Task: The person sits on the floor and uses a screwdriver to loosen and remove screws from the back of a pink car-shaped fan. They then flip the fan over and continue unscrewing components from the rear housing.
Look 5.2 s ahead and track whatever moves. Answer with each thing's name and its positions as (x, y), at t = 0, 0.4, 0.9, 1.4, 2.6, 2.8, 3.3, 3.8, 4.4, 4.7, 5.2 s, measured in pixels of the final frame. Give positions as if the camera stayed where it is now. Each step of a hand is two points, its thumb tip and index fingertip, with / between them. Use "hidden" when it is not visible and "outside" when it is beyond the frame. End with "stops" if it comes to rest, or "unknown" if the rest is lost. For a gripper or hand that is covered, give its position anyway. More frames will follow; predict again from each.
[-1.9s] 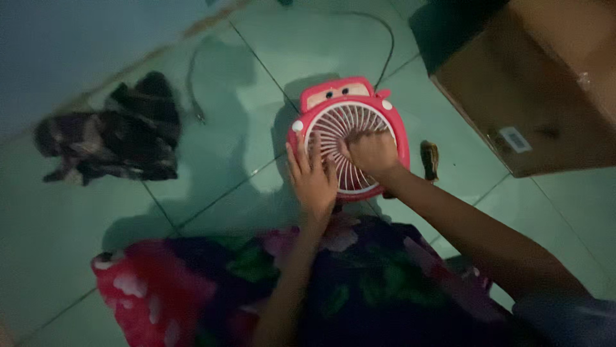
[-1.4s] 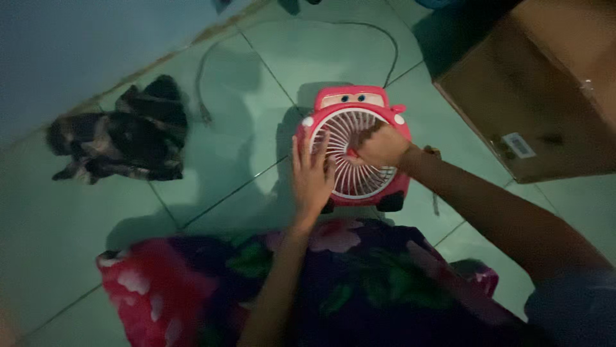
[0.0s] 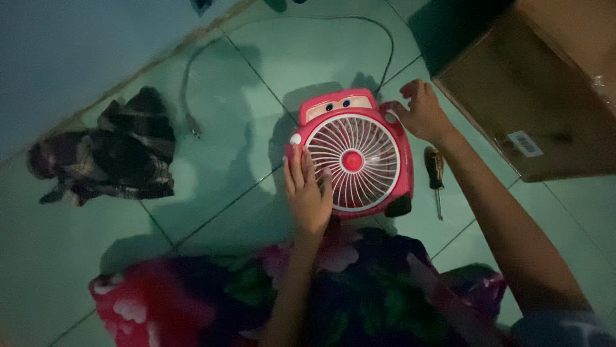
pink car-shaped fan: (350, 157) (353, 161) (341, 129) (326, 98) (329, 137) (329, 137) (337, 133) (333, 136) stops
left hand: (331, 172)/(305, 146) (310, 145)/(298, 147) (298, 121)/(280, 91) (282, 132)/(265, 103) (283, 174)/(285, 165) (273, 174)/(284, 159) (351, 137)/(330, 102) (368, 200)/(361, 176) (360, 196)/(360, 183) stops
right hand: (393, 104)/(404, 92) (394, 113)/(394, 122) (403, 99)/(399, 95) (386, 110)/(389, 97) (426, 171)/(433, 170) (470, 175)/(478, 169) (464, 172)/(466, 165) (454, 166)/(455, 162) (392, 170)/(386, 165) stops

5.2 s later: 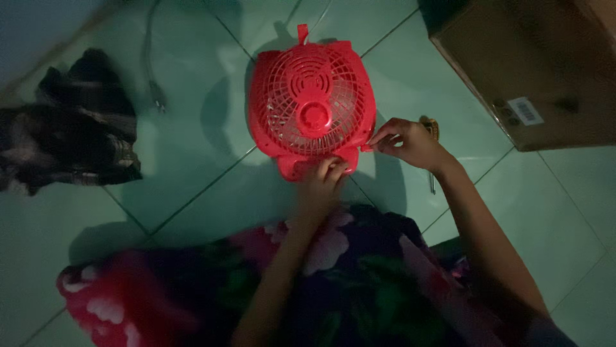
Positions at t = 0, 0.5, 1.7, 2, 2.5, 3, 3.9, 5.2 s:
black and yellow screwdriver: (430, 150) (430, 150) (427, 152) (437, 141) (401, 149) (387, 154) (386, 155) (382, 159)
left hand: (345, 177)/(343, 164) (339, 177)/(343, 166) (328, 177)/(321, 170) (329, 180)/(321, 169) (331, 176)/(320, 174) stops
right hand: (379, 149)/(371, 142) (375, 151)/(368, 146) (421, 148)/(439, 146) (438, 140)/(439, 146) (399, 145)/(400, 146) (378, 152)/(388, 148) (379, 152)/(388, 151) (375, 156)/(386, 152)

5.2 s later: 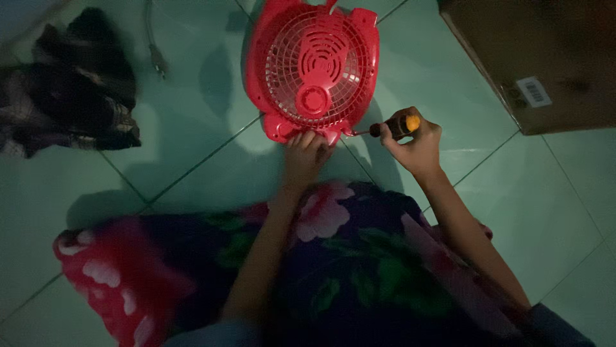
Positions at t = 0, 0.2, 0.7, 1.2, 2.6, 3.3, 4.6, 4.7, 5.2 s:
black and yellow screwdriver: (388, 128) (388, 129) (391, 128) (389, 129) (389, 123) (393, 119) (378, 120) (379, 115) (378, 110)
left hand: (334, 147)/(322, 146) (335, 147)/(321, 146) (334, 148)/(322, 147) (333, 147)/(323, 147) (331, 147)/(324, 138) (334, 146)/(324, 141) (333, 144)/(316, 127) (335, 147)/(313, 120) (317, 119)/(295, 91)
right hand: (380, 125)/(392, 122) (379, 126)/(392, 120) (384, 125)/(396, 121) (382, 127)/(393, 122) (381, 125)/(387, 116) (389, 116)/(393, 115) (362, 126)/(378, 107) (365, 124)/(384, 104) (379, 124)/(375, 104)

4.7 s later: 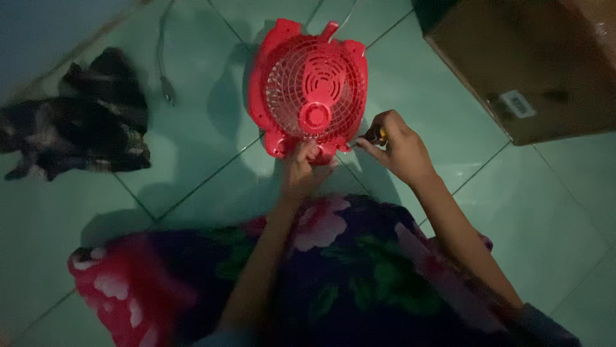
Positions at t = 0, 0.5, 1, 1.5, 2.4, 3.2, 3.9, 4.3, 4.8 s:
pink car-shaped fan: (308, 93) (305, 91) (306, 92) (312, 88) (309, 92) (318, 100) (317, 96) stops
black and yellow screwdriver: (372, 136) (371, 132) (364, 140) (358, 151) (370, 140) (385, 144) (382, 147) (384, 144) (387, 151)
left hand: (334, 167)/(312, 143) (316, 141)/(295, 117) (321, 98)/(305, 75) (332, 88)/(315, 45) (341, 60)/(328, 29) (368, 92)/(348, 51) (368, 91)/(359, 54) (367, 92)/(355, 50) (367, 89)/(354, 38)
right hand: (360, 145)/(377, 126) (373, 145)/(368, 127) (384, 152)/(370, 128) (364, 155)/(369, 143) (368, 140)/(377, 122) (400, 160)/(387, 132) (375, 155)/(397, 137) (383, 148)/(407, 143) (395, 163)/(411, 146)

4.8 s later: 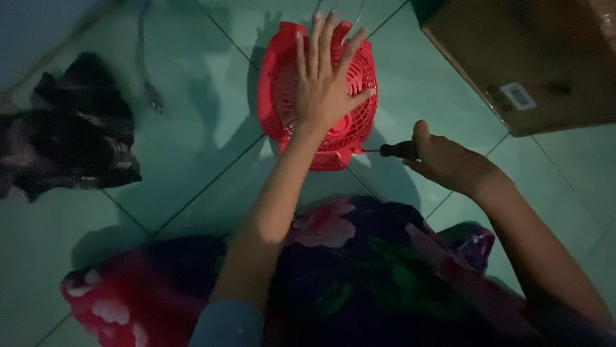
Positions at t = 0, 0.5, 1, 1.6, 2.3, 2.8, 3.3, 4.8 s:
left hand: (373, 87)/(359, 33) (370, 92)/(352, 50) (370, 90)/(350, 51) (371, 88)/(354, 36) (369, 90)/(355, 39) (370, 88)/(351, 52) stops
right hand: (405, 162)/(421, 144) (399, 155)/(423, 137) (391, 153)/(425, 157) (403, 165)/(408, 144) (402, 157)/(411, 132) (412, 161)/(419, 139) (401, 151)/(426, 150) (407, 155)/(439, 147)

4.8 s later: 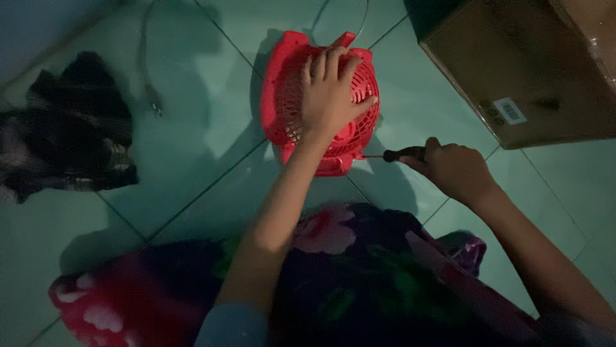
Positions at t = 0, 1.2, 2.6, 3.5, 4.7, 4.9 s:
left hand: (372, 99)/(354, 58) (368, 97)/(353, 57) (377, 98)/(363, 44) (373, 96)/(352, 50) stops
right hand: (405, 164)/(435, 158) (417, 169)/(402, 150) (410, 181)/(411, 154) (408, 147)/(427, 163) (410, 148)/(424, 181) (409, 181)/(428, 166)

